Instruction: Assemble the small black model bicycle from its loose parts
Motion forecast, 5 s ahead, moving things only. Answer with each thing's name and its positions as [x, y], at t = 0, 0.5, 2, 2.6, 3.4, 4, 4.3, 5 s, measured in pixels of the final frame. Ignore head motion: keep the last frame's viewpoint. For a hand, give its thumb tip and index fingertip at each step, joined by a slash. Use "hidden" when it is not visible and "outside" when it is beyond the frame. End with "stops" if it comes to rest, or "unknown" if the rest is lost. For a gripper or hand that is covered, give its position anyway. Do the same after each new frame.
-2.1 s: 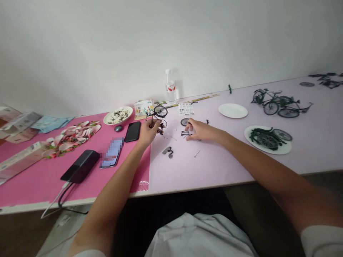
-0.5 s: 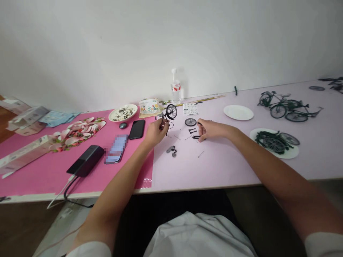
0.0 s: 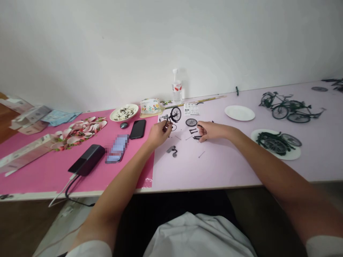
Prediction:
black model bicycle frame with one wheel: [170, 121] [170, 121] [171, 122] [176, 125] [176, 125] stops
black model chain guard: [198, 138] [200, 129] [200, 134] stops
small grey sprocket disc: [175, 155] [175, 155] [175, 152] [181, 131] [181, 131] [185, 125] [183, 127] [183, 128]
left hand: [171, 126]/[170, 129] [170, 125]/[167, 130] [171, 126]/[172, 129] [179, 129]/[178, 131] [181, 127]/[181, 130] [183, 129]/[181, 127] [183, 130]/[181, 127] [181, 127]/[181, 128]
right hand: [200, 142]/[202, 133] [195, 131]/[200, 126] [175, 151]/[182, 148] [181, 132]/[193, 131] [183, 131]/[194, 131] [187, 126]/[195, 130] [185, 128]/[196, 129] [184, 129]/[196, 130]

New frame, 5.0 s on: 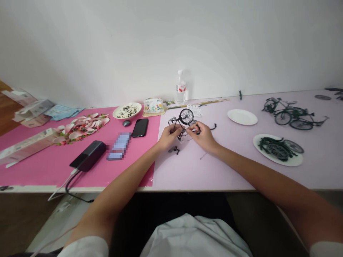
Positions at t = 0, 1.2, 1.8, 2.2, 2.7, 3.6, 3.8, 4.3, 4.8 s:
black model chain guard: [203, 136] [203, 136] [203, 136] [203, 136] [203, 136] [203, 136] [203, 135] [199, 128] [196, 123]
right hand: [187, 130]/[198, 131] [186, 130]/[198, 131] [183, 131]/[198, 132] [186, 127]/[197, 131] [196, 117]/[195, 126] [197, 129]/[200, 130] [200, 139]/[201, 137] [198, 128]/[201, 132] [198, 123]/[194, 121]

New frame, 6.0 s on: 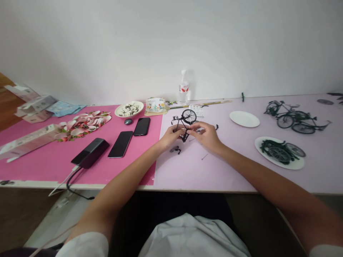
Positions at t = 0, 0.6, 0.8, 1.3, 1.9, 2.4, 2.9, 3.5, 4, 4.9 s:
left hand: [186, 131]/[188, 129] [190, 137]/[188, 129] [191, 137]/[189, 130] [190, 138]/[189, 130] [190, 136]/[188, 129] stops
right hand: [187, 131]/[188, 129] [188, 130]/[190, 129] [189, 129]/[189, 128] [189, 129]/[189, 129] [192, 126]/[191, 129] [203, 144]/[203, 144] [204, 143]/[203, 144] stops

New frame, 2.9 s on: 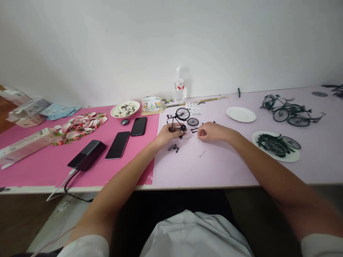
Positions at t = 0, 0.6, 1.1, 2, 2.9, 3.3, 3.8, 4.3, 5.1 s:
right hand: [202, 140]/[201, 141] [201, 139]/[201, 139] [201, 140]/[200, 140] [202, 139]/[201, 139] [191, 130]/[191, 131] [187, 133]/[187, 134] [186, 134]/[188, 130] [186, 132]/[194, 126] [186, 132]/[193, 126]

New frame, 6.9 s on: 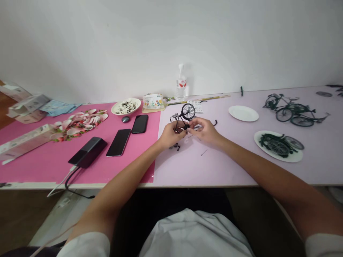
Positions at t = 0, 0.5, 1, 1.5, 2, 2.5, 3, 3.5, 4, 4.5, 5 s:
black model bicycle frame with one wheel: [183, 120] [182, 120] [182, 120] [182, 121] [183, 122] [181, 121] [177, 119] stops
small thin screwdriver: hidden hidden hidden hidden hidden [203, 125] [204, 117] [192, 123] [192, 125] stops
left hand: [187, 132]/[189, 125] [188, 132]/[188, 125] [188, 131]/[188, 125] [187, 132]/[188, 126] [187, 133]/[188, 128] [186, 132]/[186, 127] [185, 129]/[183, 124] [182, 127]/[181, 122] stops
right hand: [187, 130]/[189, 126] [188, 130]/[189, 125] [188, 129]/[188, 125] [187, 130]/[189, 126] [186, 131]/[189, 128] [199, 123]/[201, 126] [203, 118]/[203, 119] [192, 125]/[190, 125] [189, 126]/[188, 127] [189, 127]/[187, 129] [194, 126]/[186, 131]

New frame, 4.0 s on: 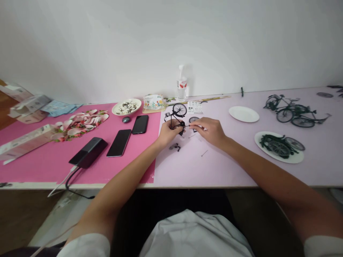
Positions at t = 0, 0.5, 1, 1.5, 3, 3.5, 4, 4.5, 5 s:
right hand: [190, 127]/[189, 127] [190, 128]/[188, 129] [194, 127]/[186, 131] [189, 129]/[187, 129] [189, 129]/[190, 128] [188, 127]/[191, 128] [188, 127]/[190, 129] [188, 126]/[190, 135] [189, 124]/[190, 134]

